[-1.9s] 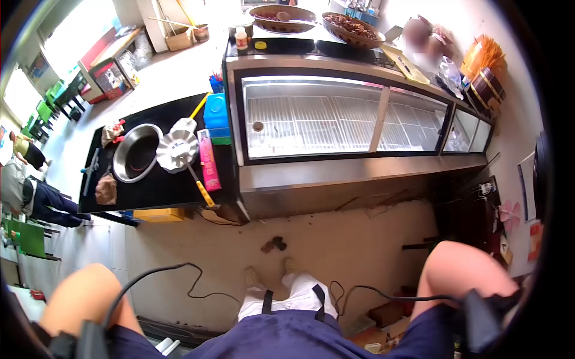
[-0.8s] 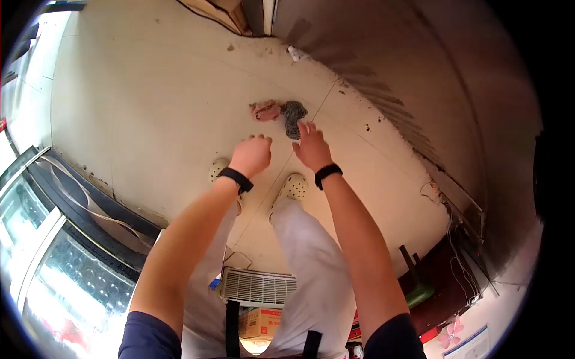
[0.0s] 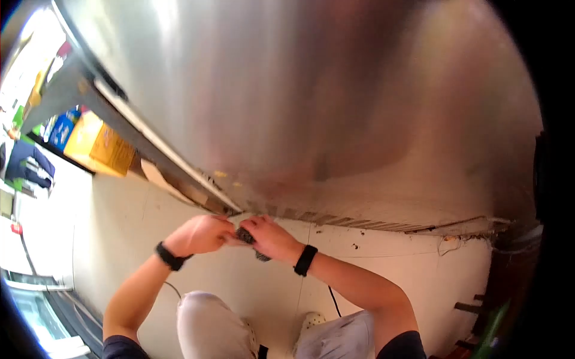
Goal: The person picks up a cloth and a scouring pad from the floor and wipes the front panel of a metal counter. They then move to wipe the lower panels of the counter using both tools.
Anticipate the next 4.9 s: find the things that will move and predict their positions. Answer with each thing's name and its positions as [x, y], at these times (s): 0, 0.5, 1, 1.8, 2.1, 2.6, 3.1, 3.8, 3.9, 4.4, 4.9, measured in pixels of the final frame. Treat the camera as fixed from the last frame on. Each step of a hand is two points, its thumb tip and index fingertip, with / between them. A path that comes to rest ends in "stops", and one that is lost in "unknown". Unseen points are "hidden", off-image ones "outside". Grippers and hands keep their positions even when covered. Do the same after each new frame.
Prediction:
pink cloth: [234, 240] [247, 103] [268, 122] [324, 137] [346, 144] [245, 75] [249, 81] [275, 72] [285, 70] [337, 77] [391, 90]
steel wool scouring pad: [252, 242] [421, 178] [394, 177] [476, 147] [488, 144] [440, 95] hidden [479, 83] [491, 87] [508, 104] [535, 162]
left hand: [221, 238]/[231, 236] [197, 135]/[211, 90] [227, 155]/[254, 116] [397, 188]/[410, 180] [348, 193]/[389, 168] [219, 111]/[246, 28] [224, 122]/[237, 35] [302, 123]/[347, 38] [309, 110]/[365, 33] [376, 118]/[456, 68] [433, 129]/[487, 118]
right hand: [253, 243]/[242, 226] [430, 196]/[462, 183] [406, 181]/[411, 162] unknown

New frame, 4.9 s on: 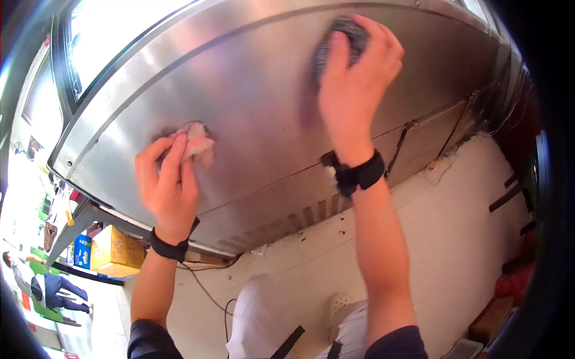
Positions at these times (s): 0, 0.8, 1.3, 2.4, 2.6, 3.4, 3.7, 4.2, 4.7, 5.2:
pink cloth: [192, 144] [202, 138] [211, 127] [208, 151] [213, 150] [171, 188] [162, 202] [153, 228] [154, 229] [156, 256]
steel wool scouring pad: [340, 48] [347, 36] [289, 26] [355, 90] [268, 121] [217, 184] [221, 182] [214, 178] [224, 179] [155, 212]
left hand: [182, 158]/[183, 135] [190, 155]/[193, 131] [200, 141]/[202, 125] [195, 165]/[196, 150] [199, 164]/[201, 150] [163, 200]/[160, 190] [154, 214]/[150, 206] [149, 238]/[143, 231] [150, 235]/[145, 229] [154, 261]/[149, 255]
right hand: [319, 45]/[334, 23] [334, 29]/[339, 16] [261, 54]/[247, 42] [331, 94]/[329, 85] [260, 140]/[254, 140] [215, 207]/[207, 209] [216, 207]/[211, 207] [206, 190]/[198, 197] [214, 190]/[207, 195] [155, 238]/[151, 235]

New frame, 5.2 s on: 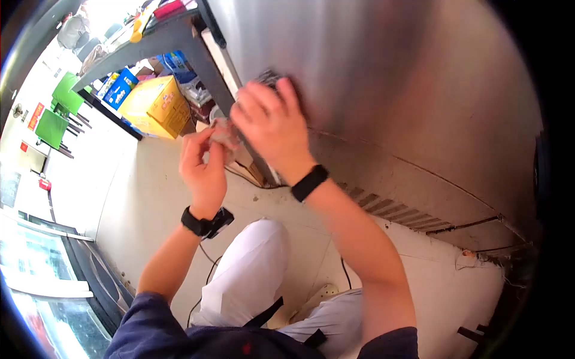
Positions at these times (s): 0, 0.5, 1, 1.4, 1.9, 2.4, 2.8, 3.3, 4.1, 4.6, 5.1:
pink cloth: [224, 139] [284, 110] [371, 106] [396, 106] [401, 103] [388, 101] [338, 116] [324, 130] [325, 125] [354, 110] [364, 91]
steel wool scouring pad: [271, 90] [386, 84] [494, 165] [509, 168] [474, 179] [434, 150] [424, 144] [412, 137] [485, 198] [481, 190] [474, 176]
left hand: [216, 143]/[215, 133] [260, 110]/[267, 94] [352, 109]/[368, 94] [375, 101]/[396, 92] [381, 100]/[403, 90] [367, 97]/[386, 84] [318, 117]/[334, 103] [307, 131]/[320, 121] [314, 133]/[322, 118] [372, 152]/[362, 103] [384, 144]/[379, 90]
right hand: [245, 119]/[244, 112] [348, 102]/[351, 98] [484, 154]/[497, 152] [493, 159]/[506, 159] [457, 174]/[461, 170] [414, 154]/[417, 149] [397, 157]/[395, 153] [384, 157]/[381, 151] [485, 192]/[489, 191] [475, 183]/[487, 185] [463, 176]/[466, 172]

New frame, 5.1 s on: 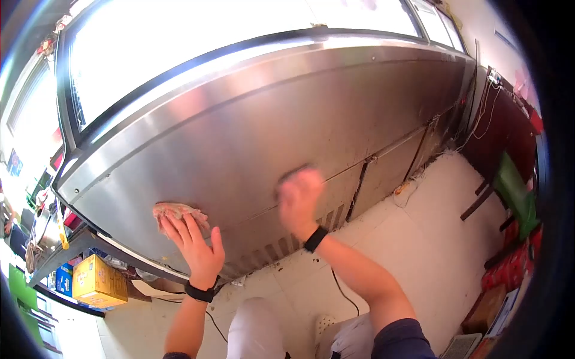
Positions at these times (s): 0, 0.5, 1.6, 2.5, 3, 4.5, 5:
pink cloth: [180, 215] [154, 216] [187, 208] [202, 195] [210, 198] [234, 190] [237, 188]
steel wool scouring pad: [293, 181] [316, 164] [323, 138] [357, 123] [344, 110] [366, 80] [330, 80]
left hand: [213, 229]/[184, 209] [181, 237]/[155, 217] [208, 227]/[191, 205] [227, 222]/[211, 196] [228, 227]/[216, 197] [246, 221]/[239, 188] [253, 220]/[246, 187]
right hand: [286, 190]/[283, 187] [327, 154]/[331, 148] [313, 143]/[308, 141] [351, 112]/[351, 105] [343, 104]/[341, 97] [361, 74]/[366, 63] [325, 85]/[328, 72]

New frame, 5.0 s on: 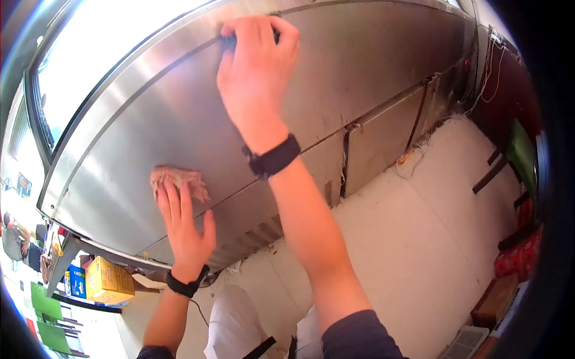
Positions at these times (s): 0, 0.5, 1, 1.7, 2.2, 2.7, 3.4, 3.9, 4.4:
pink cloth: [179, 182] [159, 106] [123, 155] [166, 216] [181, 201] [241, 128] [261, 140] [256, 40] [288, 27]
steel wool scouring pad: [250, 39] [324, 71] [325, 76] [341, 72] [329, 77] [330, 94] [332, 93] [332, 93] [354, 104]
left hand: [204, 213]/[184, 180] [202, 142]/[185, 103] [174, 173]/[145, 141] [192, 238]/[180, 214] [216, 234]/[207, 200] [266, 177]/[261, 135] [272, 183]/[282, 144] [294, 98]/[295, 44] [317, 92]/[323, 38]
right hand: [248, 47]/[241, 30] [325, 56]/[336, 44] [323, 60]/[330, 48] [335, 54]/[341, 45] [329, 64]/[337, 52] [332, 87]/[337, 77] [335, 85]/[339, 73] [336, 88]/[340, 77] [366, 97]/[373, 89]

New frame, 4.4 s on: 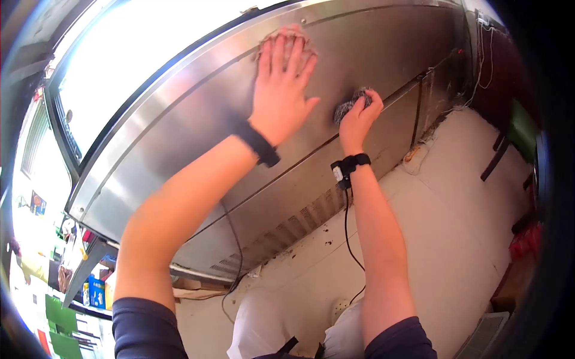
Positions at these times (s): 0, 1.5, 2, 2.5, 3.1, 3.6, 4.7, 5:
pink cloth: [286, 48] [263, 165] [263, 167] [263, 168] [231, 189] [165, 224] [167, 232] [179, 217]
steel wool scouring pad: [351, 107] [349, 131] hidden hidden [372, 181] [368, 115] [343, 76] [367, 66]
left hand: [316, 99]/[315, 53] [272, 203]/[277, 173] unknown
right hand: [360, 99]/[366, 91] [367, 127]/[370, 118] unknown

